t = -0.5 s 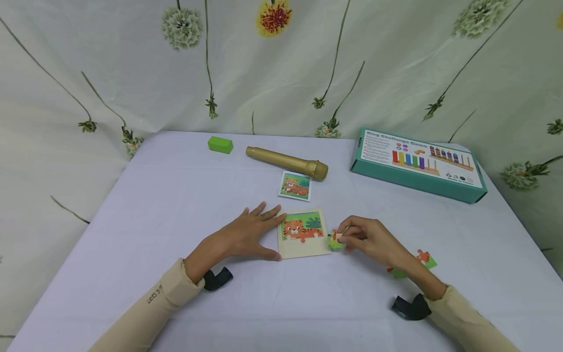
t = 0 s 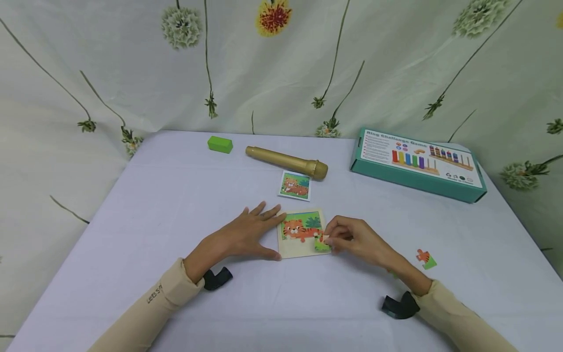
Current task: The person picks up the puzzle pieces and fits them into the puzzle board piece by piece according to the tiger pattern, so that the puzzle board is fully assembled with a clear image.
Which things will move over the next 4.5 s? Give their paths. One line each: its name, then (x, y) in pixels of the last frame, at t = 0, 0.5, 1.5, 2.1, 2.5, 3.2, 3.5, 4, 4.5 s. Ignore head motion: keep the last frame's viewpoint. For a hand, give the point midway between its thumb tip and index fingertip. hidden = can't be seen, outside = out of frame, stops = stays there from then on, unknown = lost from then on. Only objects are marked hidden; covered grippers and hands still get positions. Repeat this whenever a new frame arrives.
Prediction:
green puzzle piece with tiger paw: (322, 242) (310, 245) (292, 243) stops
right hand: (314, 239) (303, 241) (286, 240) stops

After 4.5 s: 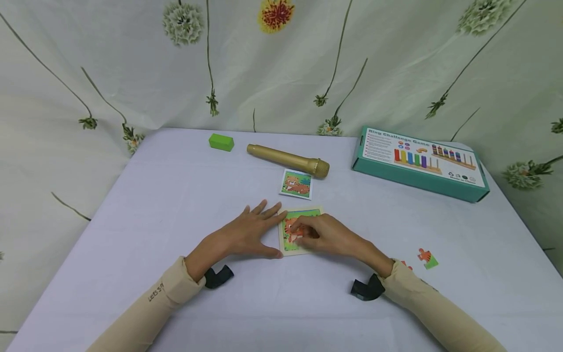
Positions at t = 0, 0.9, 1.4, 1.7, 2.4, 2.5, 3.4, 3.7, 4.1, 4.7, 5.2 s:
right hand: (284, 237) (285, 237) (284, 235) (284, 235) (284, 237) (284, 237) (349, 246) (364, 250) (377, 259) (385, 266) (383, 264)

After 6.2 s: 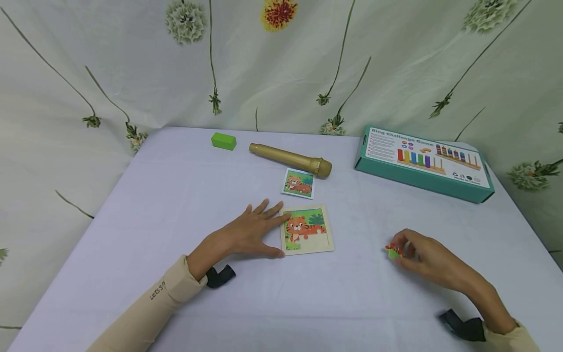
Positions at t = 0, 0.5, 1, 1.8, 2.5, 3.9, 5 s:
orange and green edge puzzle piece: (394, 251) (392, 244) (378, 234) (349, 228) (323, 233) (309, 239) (306, 241)
right hand: (383, 253) (378, 245) (364, 235) (337, 227) (314, 229) (299, 238) (298, 239)

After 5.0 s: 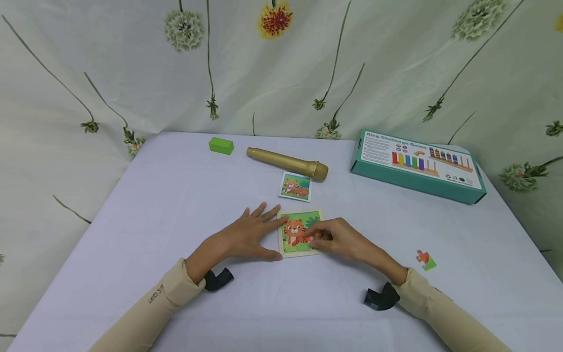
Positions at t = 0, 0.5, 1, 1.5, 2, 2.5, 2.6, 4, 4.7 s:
right hand: (295, 241) (295, 242) (296, 242) (296, 243) (296, 244) (297, 243) (297, 243) (328, 243) (373, 242)

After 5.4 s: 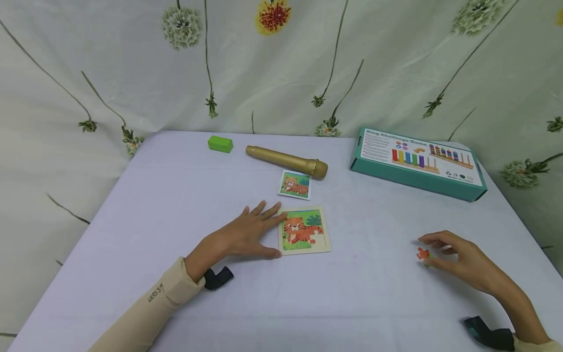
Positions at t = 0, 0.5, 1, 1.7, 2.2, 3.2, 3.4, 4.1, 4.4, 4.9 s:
orange and green corner puzzle piece: (425, 256) (425, 256) (427, 256) (424, 255) (424, 254) (407, 244) (400, 242) (365, 240) (350, 236) (332, 235)
right hand: (408, 249) (414, 261) (411, 256) (410, 252) (409, 256) (395, 239) (388, 238) (352, 231) (338, 230) (322, 230)

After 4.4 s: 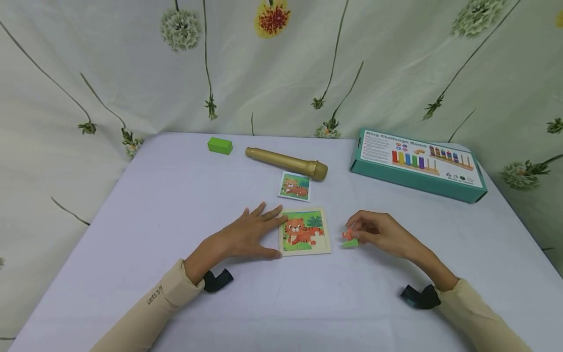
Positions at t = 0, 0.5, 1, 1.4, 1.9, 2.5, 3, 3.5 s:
orange and green corner puzzle piece: (349, 239) (332, 238) (321, 239) stops
right hand: (338, 232) (322, 232) (312, 234) (309, 234) stops

